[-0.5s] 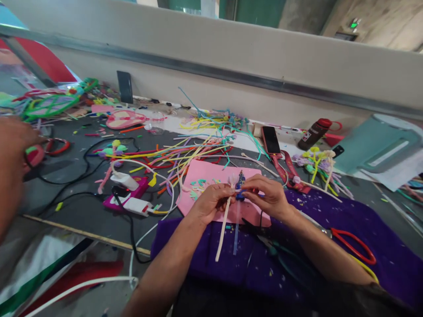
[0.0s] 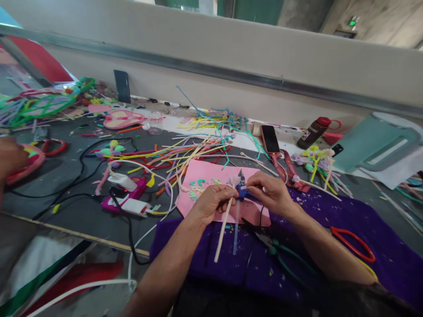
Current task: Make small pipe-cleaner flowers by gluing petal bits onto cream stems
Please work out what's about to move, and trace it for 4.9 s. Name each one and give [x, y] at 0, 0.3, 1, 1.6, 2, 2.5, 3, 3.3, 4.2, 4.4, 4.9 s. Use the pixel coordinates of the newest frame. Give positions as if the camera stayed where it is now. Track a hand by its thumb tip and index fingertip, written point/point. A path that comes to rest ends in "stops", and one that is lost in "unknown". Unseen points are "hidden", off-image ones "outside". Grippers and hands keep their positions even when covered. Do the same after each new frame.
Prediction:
pink pipe-cleaner flower with cream stem: [228, 208] [223, 209] [223, 216] [223, 217] [223, 211] [223, 200] [224, 189] [226, 190] [179, 182] stops
left hand: [237, 192]/[237, 198] [240, 198]/[241, 206] [245, 205]/[244, 213] [244, 207]/[245, 214] [239, 199]/[241, 206] [231, 185]/[235, 189] [224, 179]/[231, 178] [224, 180]/[228, 179] [182, 168]/[186, 172] [181, 168]/[186, 172] [184, 169]/[189, 173]
right hand: [249, 189]/[247, 192] [257, 188]/[252, 190] [253, 198]/[250, 200] [252, 198]/[249, 202] [266, 182]/[256, 174] [253, 193]/[245, 191] [224, 191]/[220, 192] [223, 188]/[224, 193] [218, 203]/[215, 204] [219, 196]/[219, 197] [217, 189]/[212, 188]

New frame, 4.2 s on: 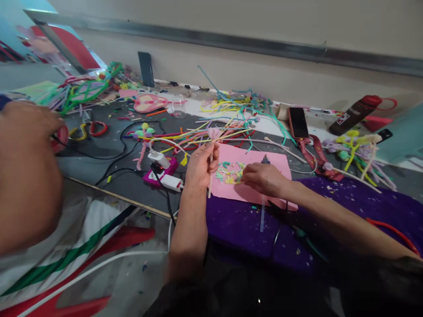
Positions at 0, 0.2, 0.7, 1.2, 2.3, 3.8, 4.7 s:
pink pipe-cleaner flower with cream stem: [211, 158] [211, 159] [213, 160] [215, 159] [219, 159] [220, 159] [228, 164]
left hand: [215, 145]/[218, 149] [215, 144]/[218, 149] [217, 145]/[221, 150] [220, 147]/[223, 151] [225, 147]/[228, 151] [227, 149]/[227, 152] [232, 148]/[231, 151]
right hand: [245, 182]/[241, 183] [244, 176]/[244, 178] [242, 170]/[237, 169] [245, 178]/[241, 177] [247, 164]/[240, 162] [244, 172]/[245, 172] [250, 150]/[249, 152]

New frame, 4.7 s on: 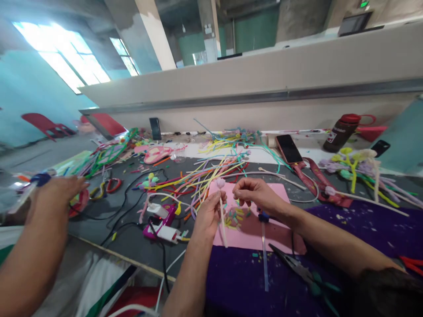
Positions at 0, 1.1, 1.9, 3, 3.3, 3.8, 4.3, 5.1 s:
blue hot glue gun: [263, 215] [263, 215] [263, 215] [263, 215] [264, 206] [286, 172] [268, 186] [269, 190]
pink pipe-cleaner flower with cream stem: [221, 208] [239, 202] [239, 205] [235, 203] [231, 203] [235, 204] [236, 207] [236, 208]
left hand: [222, 191]/[224, 194] [239, 187]/[240, 194] [242, 191]/[239, 195] [237, 188]/[236, 194] [232, 187]/[233, 193] [236, 187]/[236, 194] stops
right hand: [235, 194]/[236, 196] [241, 186]/[241, 188] [244, 187]/[246, 194] [278, 215]/[278, 204] [277, 213]/[277, 205] [289, 179]/[281, 181] [275, 201]/[262, 203] [268, 205]/[264, 204]

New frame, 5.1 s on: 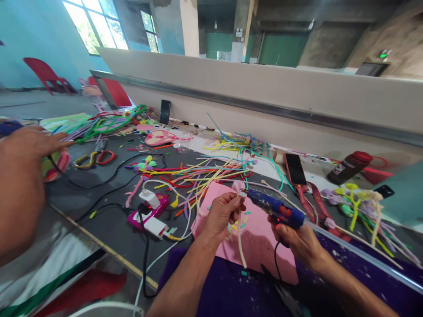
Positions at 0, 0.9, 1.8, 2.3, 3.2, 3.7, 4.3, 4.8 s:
blue hot glue gun: [281, 210] [278, 212] [261, 213] [255, 214] [269, 220] stops
pink pipe-cleaner flower with cream stem: [239, 218] [238, 219] [235, 222] [234, 225] [246, 233] [245, 237] [243, 240] [243, 241]
left hand: [244, 197]/[242, 206] [243, 197]/[242, 206] [242, 198]/[241, 209] [243, 203]/[242, 208] [260, 215]/[260, 223] [264, 227]/[262, 235] [265, 228]/[261, 237] [264, 230]/[259, 239]

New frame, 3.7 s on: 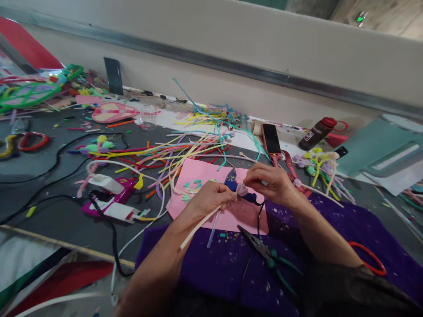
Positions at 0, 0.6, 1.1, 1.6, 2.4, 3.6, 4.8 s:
pink pipe-cleaner flower with cream stem: [217, 209] [217, 211] [217, 212] [217, 209] [220, 189] [234, 180] [229, 184]
left hand: [237, 196]/[235, 203] [238, 197]/[234, 206] [237, 199]/[232, 207] [234, 195]/[232, 203] [224, 176]/[228, 180] [231, 181]/[226, 187] [223, 178]/[212, 154]
right hand: [249, 184]/[245, 186] [247, 189]/[243, 192] [247, 192]/[242, 195] [250, 187]/[239, 186] [248, 179]/[240, 177] [235, 183]/[236, 186] [229, 192]/[231, 193]

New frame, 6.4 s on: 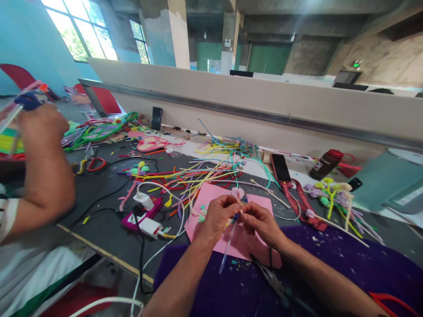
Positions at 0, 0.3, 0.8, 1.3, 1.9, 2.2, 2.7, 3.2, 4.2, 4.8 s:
pink pipe-cleaner flower with cream stem: [239, 207] [240, 207] [222, 204] [210, 200] [198, 202] [199, 204] [197, 202] [191, 201] [218, 201] [222, 205]
left hand: [243, 204]/[240, 208] [245, 204]/[241, 207] [226, 191]/[224, 197] [214, 188]/[212, 195] [206, 187]/[204, 195] [207, 188]/[207, 195] [203, 187]/[203, 194] [197, 186]/[197, 190] [222, 192]/[224, 200] [226, 197]/[231, 200]
right hand: [243, 215]/[242, 218] [243, 214]/[243, 220] [253, 205]/[252, 204] [246, 216]/[239, 213] [222, 209]/[222, 207] [221, 206]/[222, 205] [235, 206]/[229, 207] [228, 209]/[224, 208] [235, 229]/[237, 230] unknown

